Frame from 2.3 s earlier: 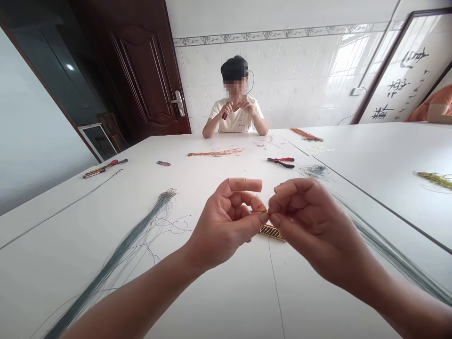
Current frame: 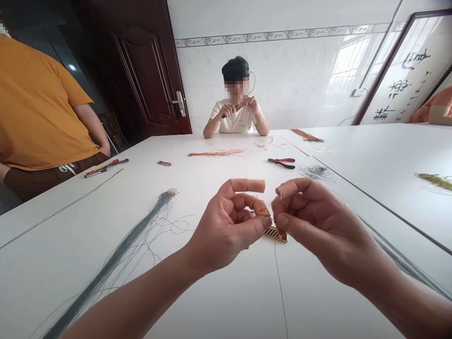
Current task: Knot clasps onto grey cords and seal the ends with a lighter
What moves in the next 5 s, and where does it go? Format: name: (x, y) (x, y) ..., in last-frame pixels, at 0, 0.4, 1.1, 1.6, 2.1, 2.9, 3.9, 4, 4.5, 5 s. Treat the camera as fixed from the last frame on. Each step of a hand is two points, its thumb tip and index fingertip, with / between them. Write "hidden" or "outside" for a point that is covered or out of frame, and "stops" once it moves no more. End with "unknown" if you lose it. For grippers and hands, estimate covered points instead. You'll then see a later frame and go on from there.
red and gold lighter: (275, 234) (275, 234) (279, 237) (270, 249) (276, 250) (287, 256) (286, 261) (286, 261) (285, 265) (284, 266)
grey cord with clasp: (280, 282) (277, 291) (256, 314) (254, 313) (257, 313) (263, 299) (272, 303) (272, 303) (269, 305) (268, 305)
left hand: (272, 216)/(263, 190) (263, 224)/(252, 203) (245, 255)/(239, 231) (250, 257)/(241, 232) (249, 256)/(241, 237) (253, 235)/(247, 220) (267, 239)/(259, 221) (266, 240)/(260, 221) stops
right hand: (277, 212)/(279, 201) (286, 203)/(286, 198) (273, 242)/(263, 228) (251, 254)/(256, 256) (256, 251)/(258, 250) (291, 221)/(269, 259) (281, 230)/(284, 274) (279, 232)/(285, 275) (276, 236)/(283, 276) (274, 239)/(280, 282)

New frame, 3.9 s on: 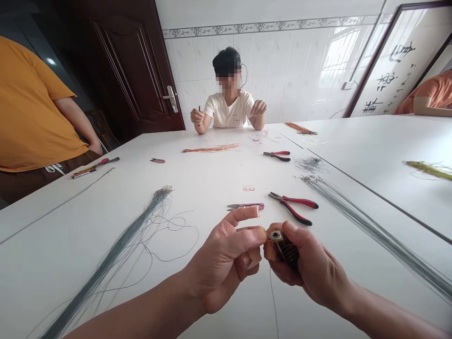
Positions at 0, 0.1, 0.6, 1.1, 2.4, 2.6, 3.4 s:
red and gold lighter: (285, 250) (285, 250) (284, 254) (284, 255) (275, 240) (275, 240) hidden
left hand: (266, 229)/(257, 212) (265, 230)/(258, 212) (265, 233)/(257, 213) (265, 234)/(257, 214) (262, 233)/(244, 208) (264, 234)/(245, 208) (268, 236)/(247, 202)
right hand: (279, 220)/(283, 263) (277, 222)/(285, 263) (274, 226)/(282, 265) (272, 229)/(280, 271) (277, 243)/(274, 226) (276, 241)/(275, 229) (276, 236)/(284, 240)

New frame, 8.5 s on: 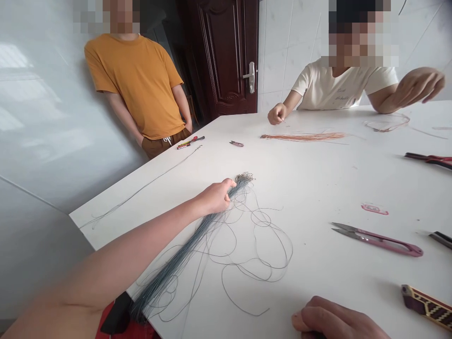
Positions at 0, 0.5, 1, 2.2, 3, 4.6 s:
grey cord with clasp: hidden hidden hidden (242, 189) (266, 190) hidden
left hand: (227, 205)/(237, 187) (225, 193)/(230, 174) (231, 187)/(230, 168) (250, 199)/(239, 166) (238, 156)/(235, 133) unknown

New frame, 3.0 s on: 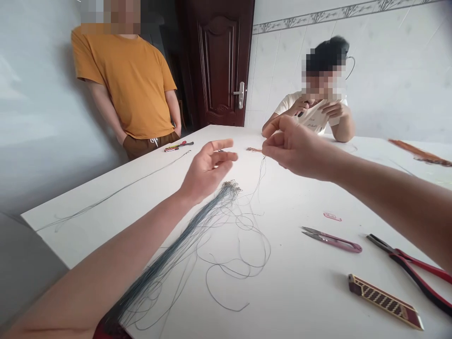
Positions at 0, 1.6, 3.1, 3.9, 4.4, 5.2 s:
grey cord with clasp: (253, 196) hidden outside outside outside (398, 313)
left hand: (231, 164)/(229, 144) (311, 66)/(313, 7) outside outside outside (425, 257)/(389, 200)

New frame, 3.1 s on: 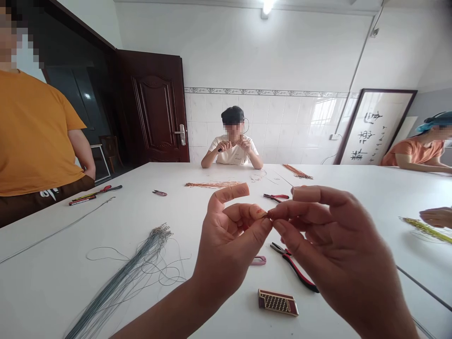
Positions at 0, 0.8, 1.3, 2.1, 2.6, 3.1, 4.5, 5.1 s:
grey cord with clasp: (269, 217) (281, 283) outside (244, 338) (246, 333) (250, 331) (248, 328) (250, 332)
left hand: (272, 217)/(245, 193) (270, 265)/(269, 221) (269, 303)/(273, 264) (259, 274)/(246, 232) (258, 266)/(244, 228) (261, 271)/(249, 234) (262, 261)/(246, 230) (266, 267)/(252, 237)
right hand: (282, 222)/(294, 200) (286, 260)/(290, 238) (278, 305)/(267, 256) (285, 268)/(277, 250) (287, 264)/(281, 244) (274, 276)/(270, 248) (279, 271)/(276, 259) (276, 276)/(273, 269)

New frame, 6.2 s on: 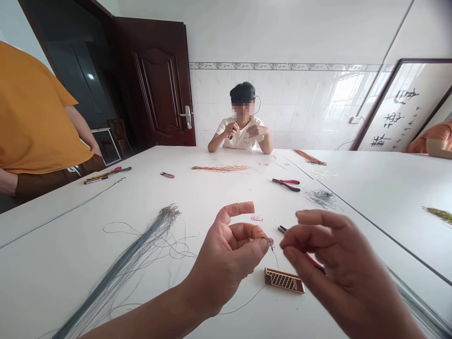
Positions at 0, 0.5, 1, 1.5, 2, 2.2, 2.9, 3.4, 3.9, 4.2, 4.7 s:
grey cord with clasp: (252, 299) (261, 312) (286, 324) (262, 309) (253, 298) (253, 296) (254, 303) (258, 303) (257, 301) (257, 302) (260, 305)
left hand: (268, 239)/(253, 210) (275, 255)/(264, 232) (289, 285)/(280, 261) (273, 257)/(265, 236) (266, 238)/(253, 219) (267, 239)/(254, 219) (270, 241)/(256, 220) (271, 243)/(257, 223) (271, 239)/(255, 218) (270, 242)/(256, 220) (273, 243)/(258, 220)
right hand: (291, 247)/(294, 224) (297, 230)/(295, 221) (303, 209)/(294, 190) (301, 226)/(291, 205) (288, 242)/(280, 224) (282, 247)/(274, 230) (290, 254)/(279, 235) (298, 250)/(288, 226) (295, 250)/(283, 224) (292, 253)/(277, 235) (298, 247)/(290, 225)

